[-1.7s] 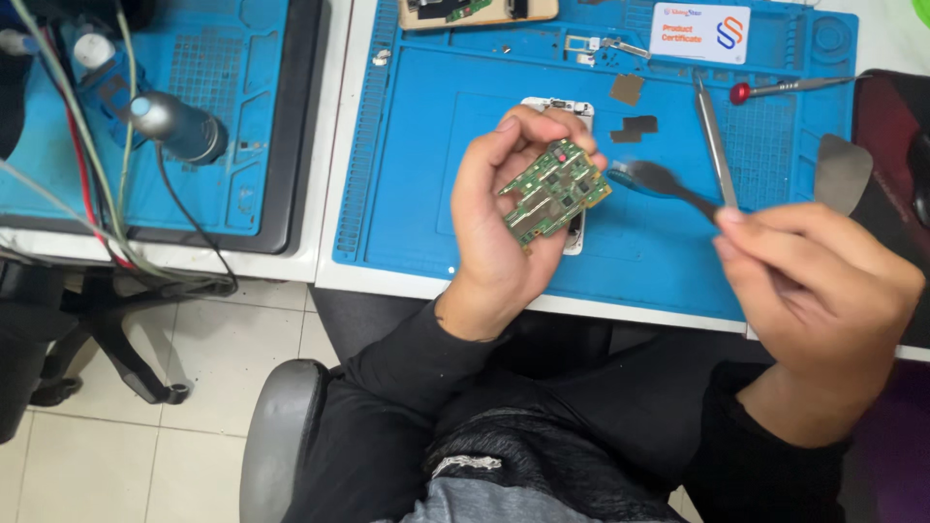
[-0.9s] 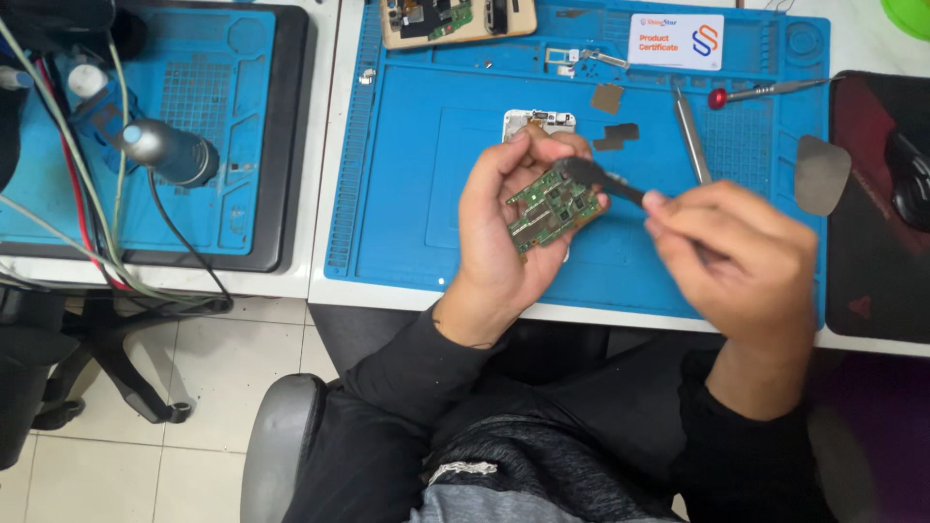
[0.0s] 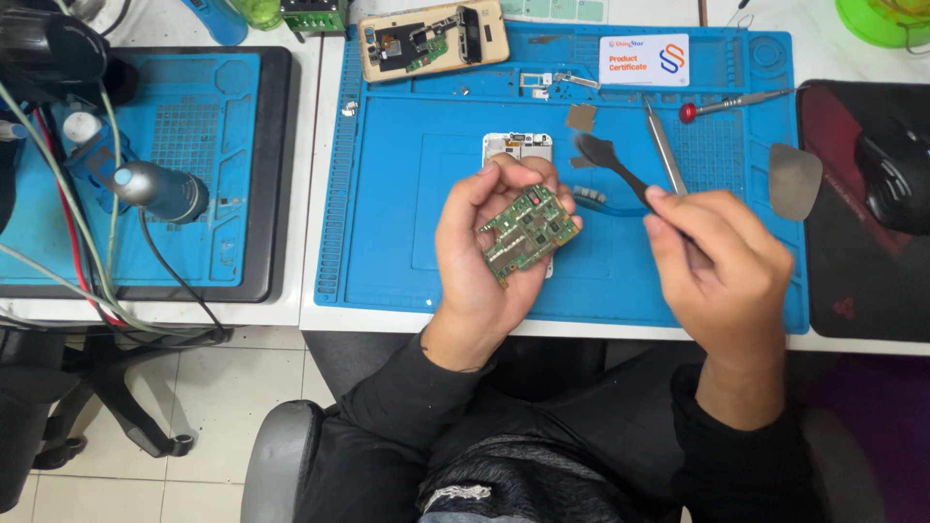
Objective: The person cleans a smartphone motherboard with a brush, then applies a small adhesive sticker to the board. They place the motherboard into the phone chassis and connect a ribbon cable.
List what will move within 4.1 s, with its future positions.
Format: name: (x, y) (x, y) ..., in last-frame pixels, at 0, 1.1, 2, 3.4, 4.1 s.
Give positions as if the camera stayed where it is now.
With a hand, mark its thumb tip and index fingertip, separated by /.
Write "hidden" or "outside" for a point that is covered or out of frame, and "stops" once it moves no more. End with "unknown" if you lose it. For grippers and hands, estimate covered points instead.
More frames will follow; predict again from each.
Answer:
green phone motherboard: (526, 232) (662, 223) (518, 230) (521, 234) (512, 224)
black and green toothbrush: (650, 198) (681, 169) (589, 277) (615, 250) (581, 299)
left hand: (485, 171)/(523, 185) (676, 294)/(655, 195) (460, 170)/(557, 200) (449, 166)/(548, 209) (438, 163)/(516, 201)
right hand: (649, 220)/(655, 202) (700, 219)/(671, 217) (602, 273)/(602, 268) (603, 274)/(616, 279) (594, 293)/(594, 289)

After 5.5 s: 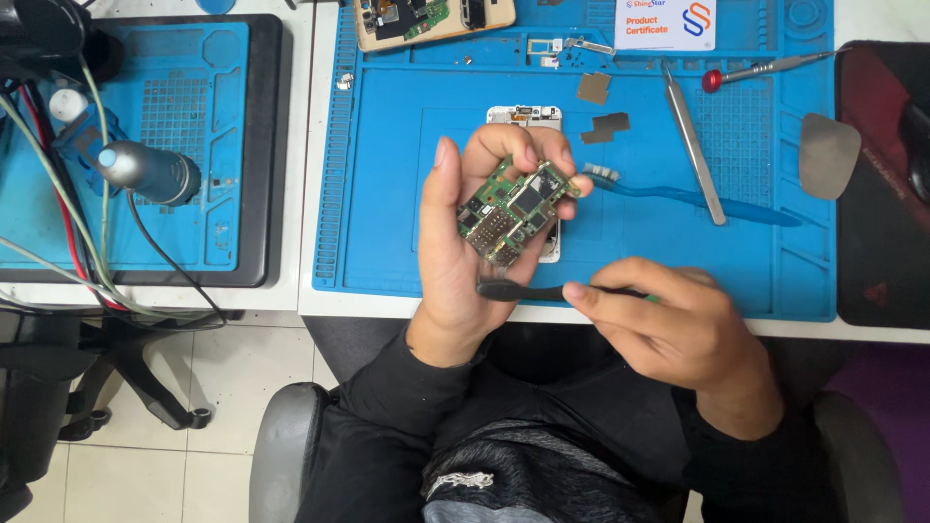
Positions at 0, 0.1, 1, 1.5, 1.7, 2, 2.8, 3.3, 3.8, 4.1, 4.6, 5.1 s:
green phone motherboard: (516, 209) (511, 208) (513, 209) (516, 210) (512, 213) (525, 210) (662, 267) (623, 260) (520, 216) (520, 220) (492, 235) (460, 175)
black and green toothbrush: (581, 293) (611, 252) (603, 267) (589, 288) (620, 245) (700, 223) (763, 188) (748, 196) (628, 257) (588, 280) (794, 155) (827, 144)
left hand: (433, 140)/(517, 184) (432, 140)/(516, 184) (432, 144)/(515, 184) (441, 141)/(518, 186) (442, 144)/(519, 187) (472, 151)/(539, 184) (644, 228)/(680, 211) (565, 205)/(649, 220) (438, 150)/(530, 175) (447, 149)/(534, 187) (406, 159)/(499, 203) (399, 118)/(458, 116)
right hand: (602, 283)/(593, 275) (615, 265)/(608, 255) (616, 279)/(609, 270) (603, 287)/(602, 277) (619, 248)/(631, 258) (668, 243)/(717, 199) (711, 236)/(728, 209) (674, 246)/(700, 219) (641, 266)/(647, 252) (615, 268)/(622, 270) (802, 198)/(800, 183) (853, 163)/(852, 154)

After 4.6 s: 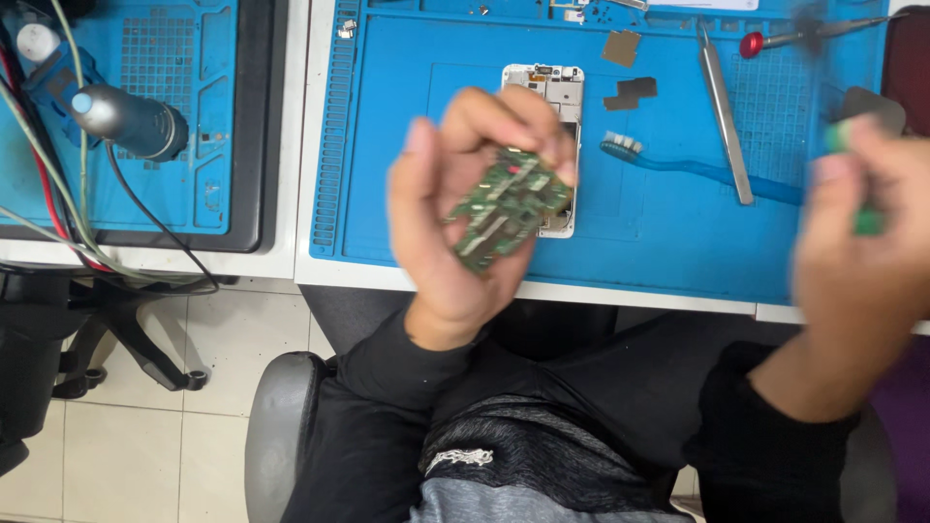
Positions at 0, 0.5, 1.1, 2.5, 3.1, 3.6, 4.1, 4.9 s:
green phone motherboard: (509, 206) (474, 140) (497, 153) (566, 145) (524, 60) (616, 66) (616, 71) (609, 67)
black and green toothbrush: (834, 131) (861, 121) (838, 73) stops
dark stepped metal shield plate: (631, 94) (631, 94) (631, 94) (627, 114) (642, 55) (646, 74) (625, 91) (627, 83)
left hand: (419, 118)/(519, 171) (409, 73)/(476, 73) (444, 90)/(519, 72) (535, 159)/(530, 98) (518, 114)/(518, 3) (587, 110)/(610, 16) (585, 125)/(608, 37) (596, 105)/(609, 37)
right hand: (835, 178)/(836, 162) (887, 143)/(887, 133) (669, 149)/(672, 108) (643, 125)/(643, 98) (674, 56)/(674, 46) (666, 94)/(689, 60) (645, 122)/(657, 92) (642, 106)/(660, 68)

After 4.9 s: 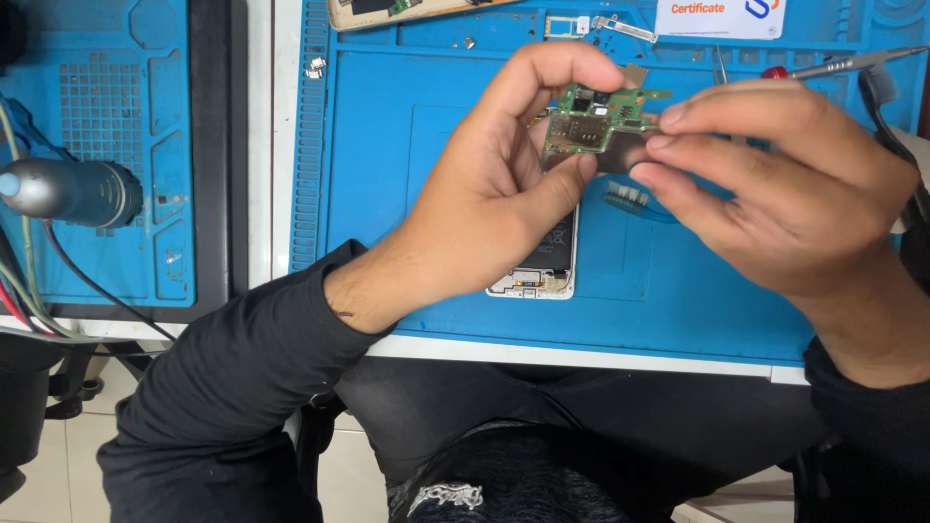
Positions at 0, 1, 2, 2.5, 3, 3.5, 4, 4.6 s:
green phone motherboard: (602, 128) (616, 134) (587, 126) (585, 128) (609, 106) (607, 117) (629, 119) (571, 90)
dark stepped metal shield plate: (625, 150) (625, 151) (621, 141) (616, 140) (625, 128) (618, 143) (654, 145) hidden
left hand: (584, 168)/(601, 96) (595, 171)/(599, 96) (594, 152)/(587, 121) (609, 164)/(591, 106) (607, 160)/(602, 81) (611, 173)/(613, 88) (598, 154)/(607, 95) (577, 117)/(574, 88)
right hand: (643, 171)/(669, 135) (637, 157)/(635, 136) (656, 150)/(637, 121) (652, 156)/(640, 129) (669, 133)/(658, 120) (652, 153)/(648, 142) (650, 172)/(669, 130) (683, 122)/(671, 92)

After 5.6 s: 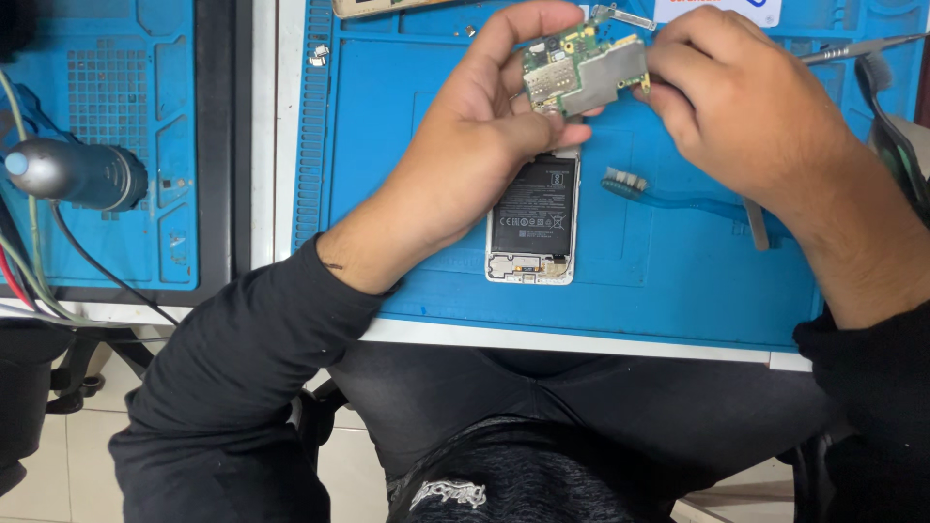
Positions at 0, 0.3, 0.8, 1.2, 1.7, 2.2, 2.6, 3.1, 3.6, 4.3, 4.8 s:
green phone motherboard: (584, 73) (576, 87) (550, 114) (582, 110) (574, 113) (579, 114) (576, 115) (575, 115) (574, 117) (583, 127) (587, 126)
dark stepped metal shield plate: (606, 77) (594, 93) hidden hidden hidden hidden hidden hidden hidden hidden hidden
squarish metal shield plate with white label: hidden hidden (670, 49) (721, 27) (642, 118) (675, 104) (665, 109) (653, 119) (641, 115) (616, 141) (610, 140)
left hand: (559, 124)/(576, 17) (555, 84)/(569, 40) (513, 31)/(611, 50) (553, 75)/(607, 49) (546, 177)/(596, 30) (546, 182)/(600, 47) (543, 180)/(599, 46) (544, 179)/(597, 55) (548, 182)/(598, 58) (561, 179)/(608, 68) (563, 180)/(618, 82)
right hand: (643, 95)/(651, 73) (644, 97)/(642, 79) (690, 43)/(673, 27) (717, 67)/(736, 28) (632, 150)/(686, 89) (679, 122)/(706, 53) (687, 112)/(703, 70) (670, 116)/(683, 85) (659, 124)/(672, 86) (640, 142)/(640, 108) (633, 140)/(629, 107)

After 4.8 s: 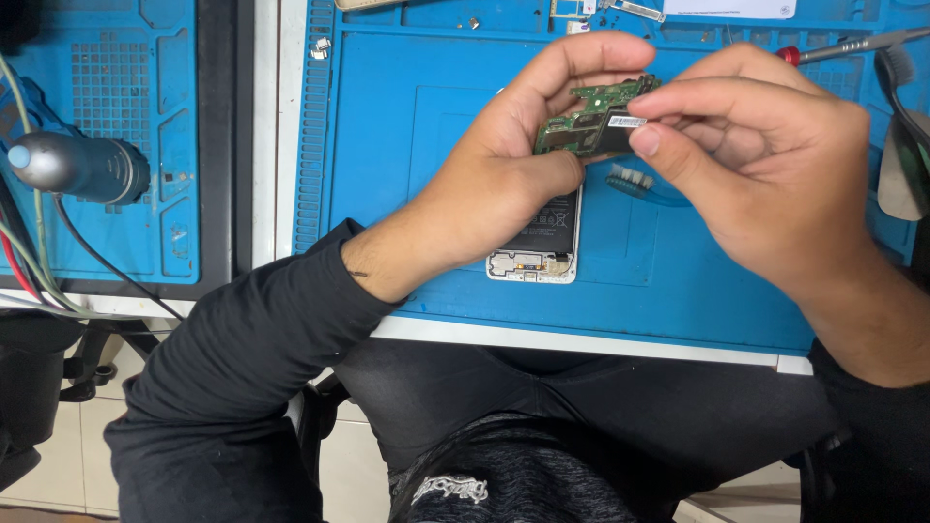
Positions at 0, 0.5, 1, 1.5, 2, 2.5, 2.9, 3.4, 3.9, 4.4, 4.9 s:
green phone motherboard: (596, 119) (600, 122) (593, 124) (589, 136) (600, 118) (600, 102) (581, 99) (566, 108) (599, 87) (632, 58) (633, 73)
squarish metal shield plate with white label: (619, 134) (623, 134) (620, 134) (618, 151) (624, 127) (625, 115) (602, 111) (590, 123) (622, 89) (650, 75) (648, 81)
left hand: (570, 175)/(629, 72) (611, 149)/(638, 81) (613, 135)/(630, 89) (612, 136)/(623, 107) (615, 145)/(620, 74) (601, 120)/(612, 70) (588, 117)/(594, 58) (582, 100)/(589, 50) (564, 72)/(559, 58) (576, 104)/outside (505, 48)/(499, 22)
right hand: (643, 134)/(640, 99) (644, 129)/(671, 73) (646, 138)/(654, 96) (643, 147)/(650, 118) (649, 141)/(660, 86) (653, 119)/(656, 79) (641, 105)/(642, 76) (600, 97)/(599, 79) (653, 70)/(635, 62) (675, 90)/(689, 47) (667, 61)/(687, 23)

